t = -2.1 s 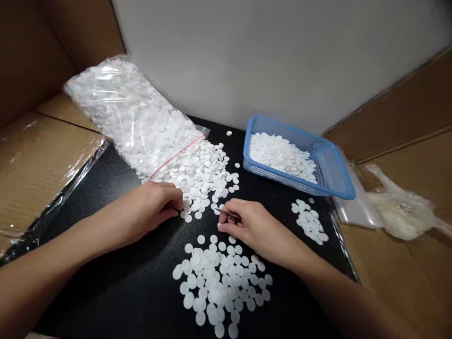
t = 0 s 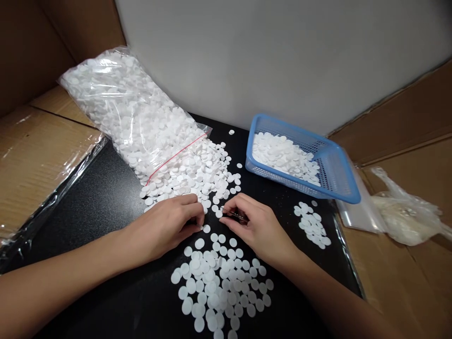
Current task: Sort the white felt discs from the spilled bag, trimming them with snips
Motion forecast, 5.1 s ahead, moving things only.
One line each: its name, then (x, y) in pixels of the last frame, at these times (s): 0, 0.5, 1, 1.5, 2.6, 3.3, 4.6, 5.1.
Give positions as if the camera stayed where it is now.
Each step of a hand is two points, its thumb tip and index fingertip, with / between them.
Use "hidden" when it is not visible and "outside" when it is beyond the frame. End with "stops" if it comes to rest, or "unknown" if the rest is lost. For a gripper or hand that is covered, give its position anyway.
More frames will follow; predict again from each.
small metal snips: (237, 217) (236, 221) (242, 231) (239, 217) (236, 209) (223, 220) (217, 209) (232, 219)
left hand: (194, 224)/(197, 230) (194, 223)/(195, 232) (193, 219)/(198, 226) (199, 195)/(194, 213) (193, 212)/(189, 218) (209, 224)/(199, 233) (186, 211)/(189, 217) (197, 216)/(190, 222)
right hand: (223, 216)/(224, 217) (226, 223)/(230, 230) (230, 233)/(225, 238) (239, 218)/(224, 221) (223, 211)/(224, 213) (222, 211)/(219, 217) (211, 207)/(208, 211) (218, 217)/(219, 225)

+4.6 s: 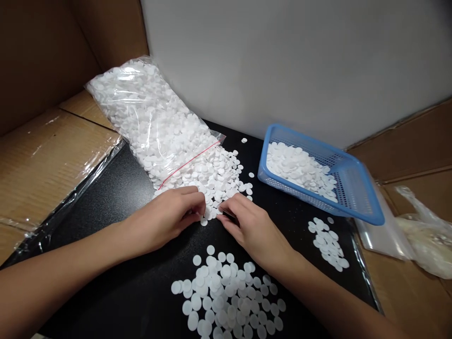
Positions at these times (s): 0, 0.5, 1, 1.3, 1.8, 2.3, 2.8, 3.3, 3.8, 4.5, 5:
small metal snips: (230, 218) (246, 229) (240, 225) (244, 231) (231, 224) (247, 220) (247, 225) (235, 218) (241, 230) (244, 238) (247, 236)
left hand: (199, 217)/(202, 223) (210, 223)/(202, 229) (211, 223)/(202, 231) (209, 236)/(206, 244) (209, 216)/(206, 218) (208, 226)/(205, 232) (204, 211)/(213, 220) (213, 266)/(232, 279) (204, 217)/(204, 223) (203, 212)/(205, 219) (199, 215)/(200, 219)
right hand: (223, 215)/(221, 218) (231, 225)/(232, 235) (227, 223)/(224, 226) (230, 229)/(226, 234) (221, 217)/(213, 216) (232, 222)/(237, 232) (240, 225)/(223, 228) (228, 211)/(217, 212) (233, 228)/(230, 235) (235, 235)/(226, 233) (232, 236)/(231, 246)

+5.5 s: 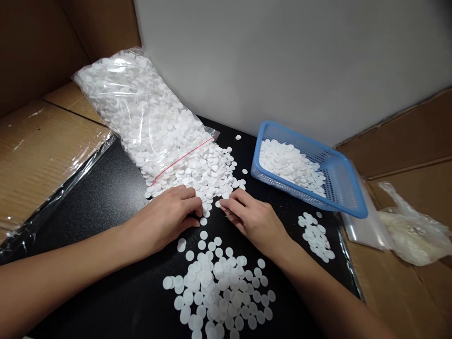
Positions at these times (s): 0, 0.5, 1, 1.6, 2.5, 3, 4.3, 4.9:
small metal snips: (234, 216) (243, 215) (245, 219) (237, 213) (239, 219) (240, 223) (249, 214) (259, 241)
left hand: (195, 218)/(198, 220) (199, 219)/(203, 222) (201, 215)/(205, 212) (206, 218)/(202, 225) (211, 220)/(206, 225) (209, 219)/(206, 227) (225, 222)/(211, 242) (223, 211)/(222, 214)
right hand: (227, 207)/(221, 210) (229, 219)/(237, 228) (233, 218)/(229, 224) (225, 210)/(228, 216) (228, 219)/(226, 224) (230, 223)/(231, 229) (221, 229)/(229, 230) (234, 225)/(222, 232)

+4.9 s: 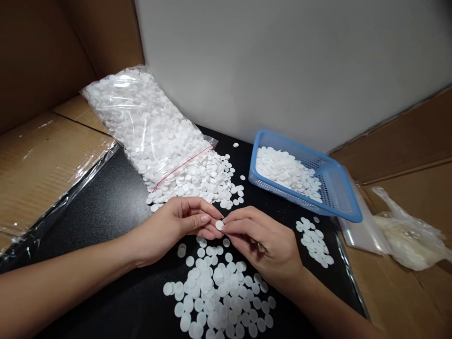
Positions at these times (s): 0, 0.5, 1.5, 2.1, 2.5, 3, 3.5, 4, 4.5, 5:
small metal snips: (257, 245) (269, 218) (250, 230) (248, 220) (264, 219) (217, 206) (245, 230) (253, 228) (260, 221) (241, 228)
left hand: (223, 216)/(222, 219) (220, 232)/(215, 225) (222, 220)/(222, 224) (219, 223)/(226, 227) (231, 270)/(241, 255) (209, 230)/(218, 236) (206, 235)/(215, 227) (214, 235)/(223, 231) (218, 240)/(225, 238) (217, 231)/(218, 234)
right hand: (233, 230)/(221, 237) (246, 206)/(240, 210) (228, 226)/(219, 229) (237, 217)/(226, 223) (243, 223)/(243, 235) (206, 209)/(201, 204) (231, 227)/(231, 230) (240, 227)/(243, 234) (244, 223)/(245, 231) (228, 228)/(231, 234)

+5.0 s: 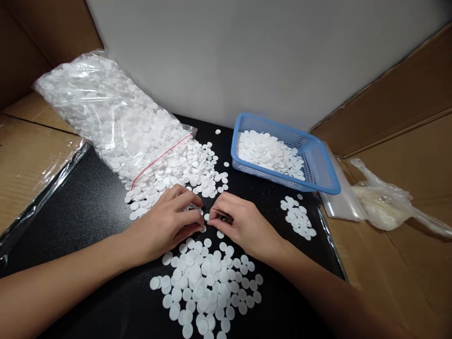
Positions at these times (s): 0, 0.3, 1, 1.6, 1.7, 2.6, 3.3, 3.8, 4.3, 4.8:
small metal snips: (223, 217) (236, 223) (238, 225) (235, 226) (235, 226) (227, 219) (242, 203) (232, 210) (239, 213) (231, 209)
white felt disc: hidden hidden hidden hidden hidden hidden (217, 212) (216, 214) (200, 222) (198, 221)
left hand: (200, 224)/(201, 226) (197, 226)/(202, 228) (197, 228)/(195, 235) (193, 216)/(199, 220) (195, 217)/(203, 217) (196, 219)/(200, 226) (194, 214)/(202, 218) (196, 223)/(211, 218) (206, 220)/(208, 205) (204, 219)/(204, 216)
right hand: (212, 219)/(214, 224) (223, 227)/(228, 233) (226, 233)/(229, 234) (229, 234)/(230, 240) (228, 232)/(230, 238) (214, 218)/(212, 222) (230, 201)/(224, 206) (217, 214)/(219, 218) (219, 208)/(215, 211) (220, 207)/(206, 204)

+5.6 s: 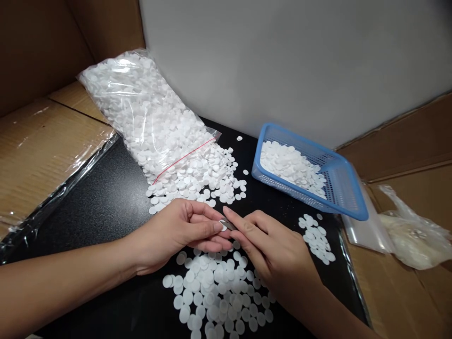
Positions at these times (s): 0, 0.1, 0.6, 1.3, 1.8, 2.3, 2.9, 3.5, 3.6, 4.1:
small metal snips: (230, 225) (230, 225) (230, 227) (247, 211) (258, 201) (248, 208) (258, 244) (254, 246) (273, 240) (332, 241)
white felt disc: (223, 226) (223, 226) (224, 228) (223, 231) (224, 225) (222, 216) (227, 240) (227, 239) (244, 229) hidden
left hand: (231, 225)/(228, 227) (231, 225)/(228, 228) (236, 225)/(230, 231) (235, 232)/(230, 233) (235, 229)/(228, 229) (234, 212)/(225, 224) (234, 240)/(232, 243) (236, 244)/(232, 247) (231, 243)/(230, 241) (210, 212)/(218, 215)
right hand: (235, 229)/(221, 208) (235, 229)/(221, 209) (235, 230)/(222, 211) (250, 217)/(235, 201) (262, 206)/(248, 190) (255, 213)/(239, 199) (234, 234)/(244, 247) (239, 237)/(241, 252) (261, 231)/(260, 240) (301, 232)/(300, 237)

